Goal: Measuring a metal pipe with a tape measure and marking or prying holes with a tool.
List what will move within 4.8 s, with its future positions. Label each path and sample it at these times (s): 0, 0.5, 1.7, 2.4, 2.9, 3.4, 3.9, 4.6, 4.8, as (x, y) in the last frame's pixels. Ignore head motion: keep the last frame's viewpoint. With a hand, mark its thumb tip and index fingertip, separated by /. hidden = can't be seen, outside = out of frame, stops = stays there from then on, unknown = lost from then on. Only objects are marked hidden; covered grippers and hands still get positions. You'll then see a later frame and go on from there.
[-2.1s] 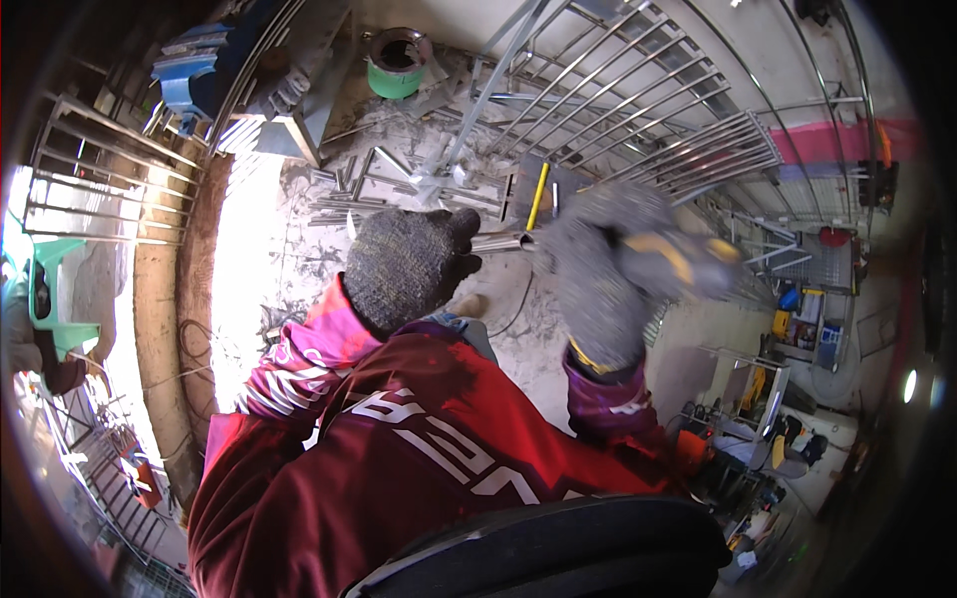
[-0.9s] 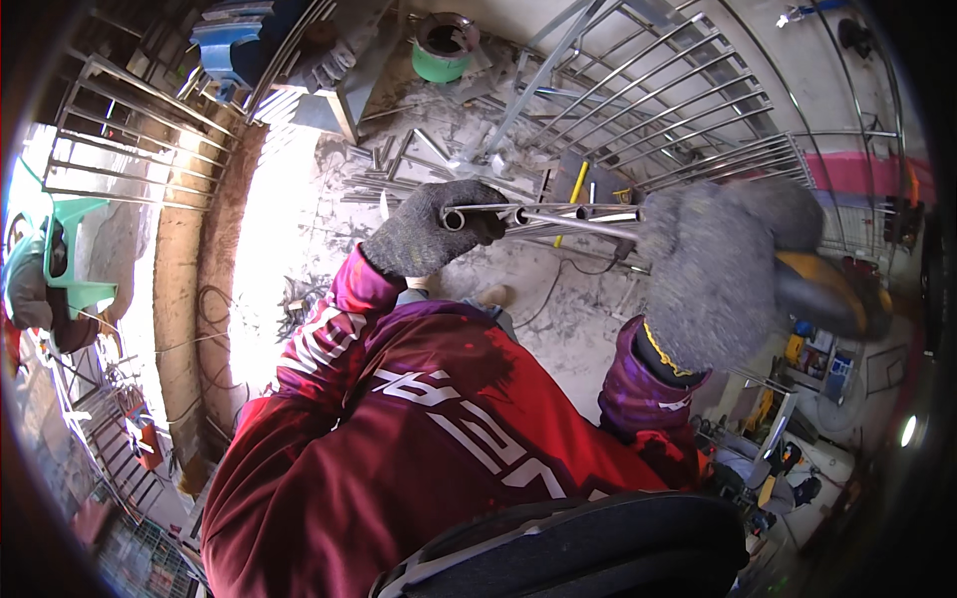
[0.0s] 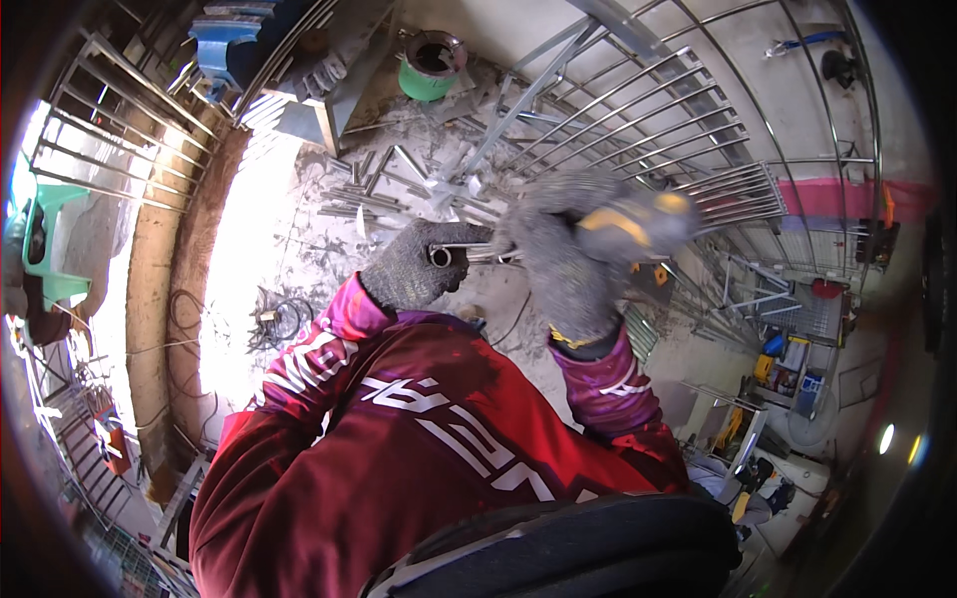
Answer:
round file with black and yellow handle: (628, 226) (650, 276) (687, 213) (673, 292) (636, 226) (818, 240) (769, 372) (756, 324) (794, 372)
steel pipe railing panel: (481, 254) (496, 267) (510, 244) (505, 248) (487, 245) (545, 240) (525, 257) (509, 270) (529, 280)
left hand: (458, 269)/(487, 247) (464, 271)/(489, 246) (465, 256)/(488, 230) (466, 257)/(499, 233) (469, 262)/(494, 232) (465, 248)/(491, 222) (467, 250)/(484, 226) (468, 280)/(505, 253) (468, 276)/(502, 254)
right hand: (535, 229)/(524, 199) (567, 255)/(561, 264) (622, 218)/(596, 177) (583, 233)/(584, 208) (588, 218)/(577, 195) (784, 202)/(778, 186) (726, 345)/(726, 290) (662, 347)/(644, 287) (752, 380)/(688, 221)

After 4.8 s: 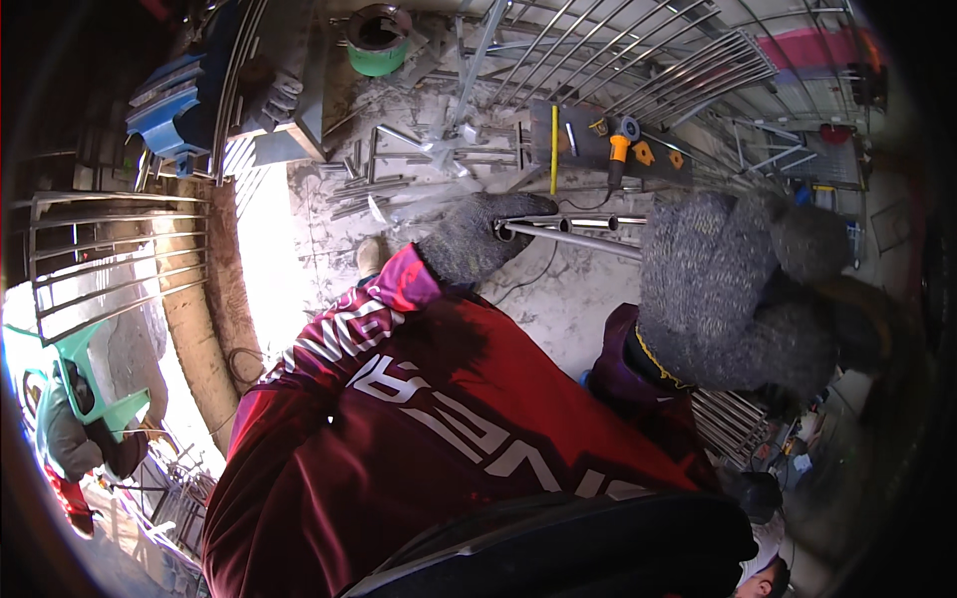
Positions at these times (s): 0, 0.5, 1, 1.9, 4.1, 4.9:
round file with black and yellow handle: (840, 317) (859, 340) (659, 203) (736, 298) (755, 245) (670, 210)
steel pipe railing panel: (576, 224) (577, 224) (508, 214) (530, 210) (541, 215) (521, 223)
left hand: (518, 239)/(542, 208) (525, 227)/(545, 204) (534, 222)/(548, 202) (520, 218)/(538, 194) (511, 228)/(540, 202) (534, 234)/(551, 211)
right hand: (809, 317)/(744, 192) (864, 357)/(827, 280) (621, 194)/(608, 178) (598, 218)/(591, 191) (668, 185)/(646, 173) (681, 180)/(690, 192)

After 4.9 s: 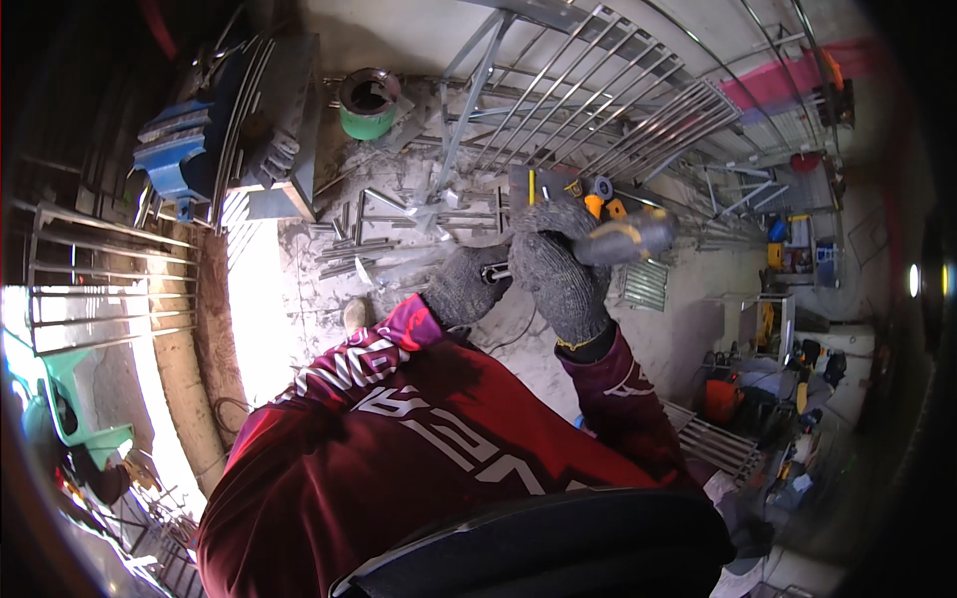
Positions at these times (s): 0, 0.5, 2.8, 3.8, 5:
round file with black and yellow handle: (619, 239) (712, 354) (725, 294) (521, 314) (473, 283)
steel pipe railing panel: (498, 271) (566, 254) (589, 290) (581, 281) (532, 277)
left hand: (510, 280)/(525, 258) (502, 258)/(518, 219) (31, 238)/(46, 215) (441, 263)/(453, 289) (482, 339)/(492, 311)
right hand: (626, 213)/(635, 222) (683, 304)/(699, 299) (711, 280)/(710, 283) (507, 300)/(529, 281) (472, 290)/(484, 272)

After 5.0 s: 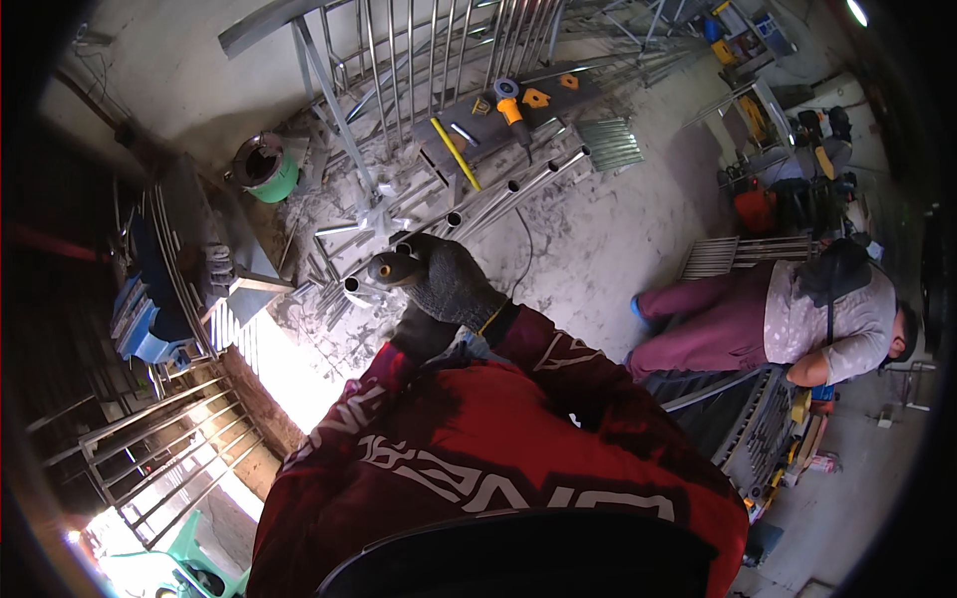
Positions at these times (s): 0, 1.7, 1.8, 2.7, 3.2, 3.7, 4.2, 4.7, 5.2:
round file with black and yellow handle: (395, 269) (697, 83) (718, 87) (655, 106) (624, 79) (633, 89) (758, 62) (679, 45) (688, 71)
steel pipe railing panel: (464, 221) (486, 193) (486, 193) (477, 192) (482, 203) (476, 202) (466, 208) (468, 212) (463, 219)
left hand: (455, 306)/(447, 274) (491, 184)/(493, 166) (491, 184)/(492, 167) (486, 179)/(488, 165) (498, 182)/(498, 170) (492, 174)/(491, 162) (496, 179)/(496, 163) (501, 181)/(503, 165) (494, 174)/(494, 159)
right hand: (396, 275)/(399, 252) (628, 92)/(610, 77) (638, 94)/(618, 81) (635, 84)/(632, 87) (638, 77)/(605, 64) (623, 74)/(613, 68) (742, 69)/(726, 68) (610, 74)/(610, 62) (645, 87)/(630, 96)

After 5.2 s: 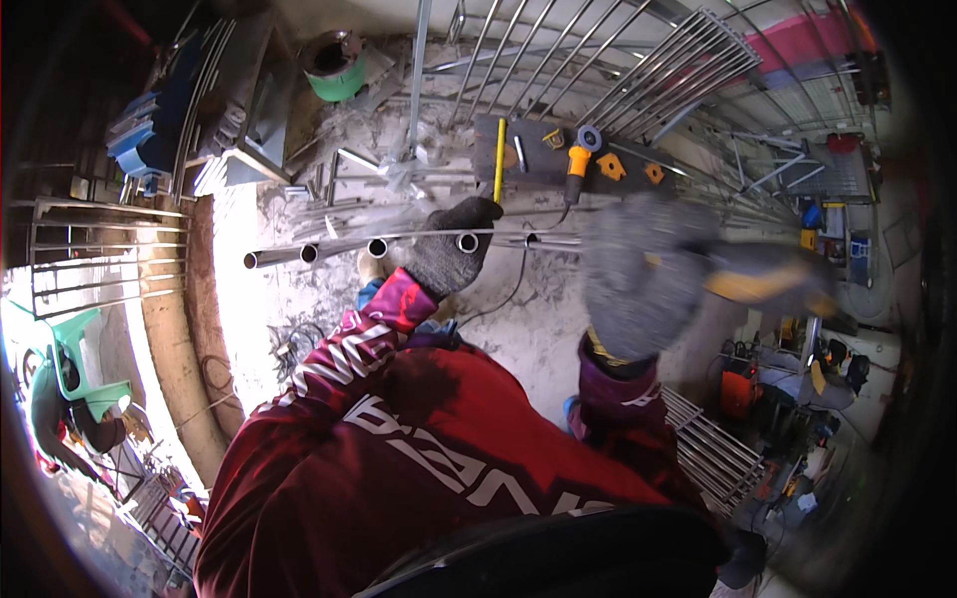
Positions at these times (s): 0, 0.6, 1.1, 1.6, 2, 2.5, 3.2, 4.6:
round file with black and yellow handle: (760, 278) (672, 179) (749, 262) (782, 203) (838, 301) (734, 208) (755, 192) (780, 307)
steel pipe railing panel: (422, 242) (422, 241) (429, 226) (429, 229) (424, 228) (424, 229) (430, 218) (430, 221)
left hand: (484, 217)/(496, 202) (487, 230)/(500, 219) (486, 215)/(497, 202) (489, 219)/(499, 206) (491, 221)/(501, 201) (493, 220)/(503, 201) (497, 209)/(506, 190) (504, 217)/(510, 202)
right hand: (690, 257)/(664, 253) (671, 195)/(656, 197) (657, 221)/(656, 232) (695, 158)/(688, 142) (792, 319)/(794, 247) (575, 172)/(565, 170) (604, 158)/(604, 168) (592, 284)/(521, 282)

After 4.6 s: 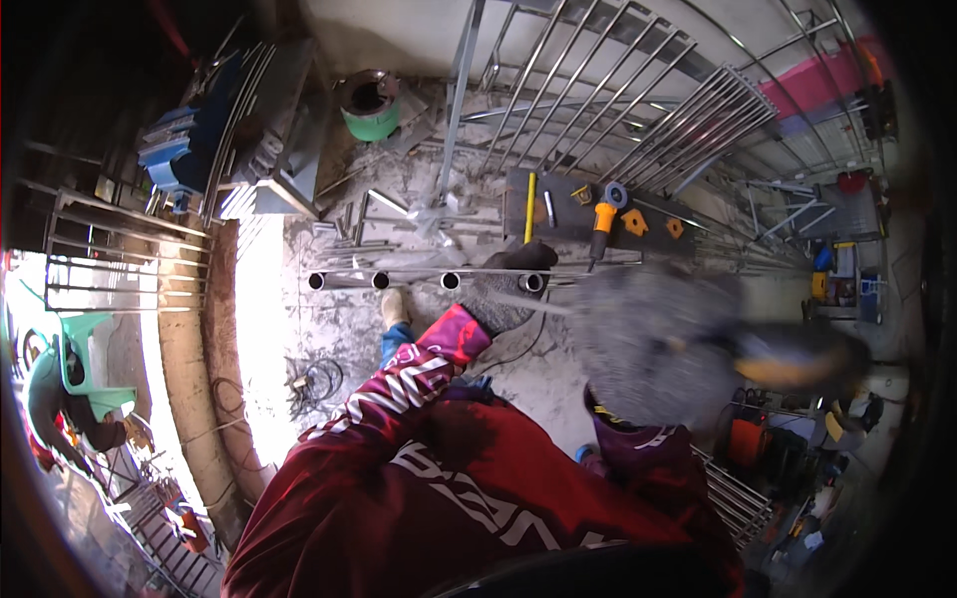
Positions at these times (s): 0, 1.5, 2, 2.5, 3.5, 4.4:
round file with black and yellow handle: (790, 359) (653, 250) (684, 260) (818, 351) (584, 291) (657, 261)
steel pipe railing panel: (476, 278) (471, 269) (458, 272) (512, 269) (456, 275) (485, 262)
left hand: (545, 279)/(551, 265) (544, 272)/(553, 256) (511, 316)/(507, 264) (412, 266)/(407, 226) (427, 301)/(451, 257) (433, 301)/(453, 260)
right hand: (641, 346)/(584, 344) (617, 249)/(604, 230) (643, 256)/(622, 231) (777, 339)/(749, 285) (536, 257)/(539, 242) (604, 222)/(601, 205)

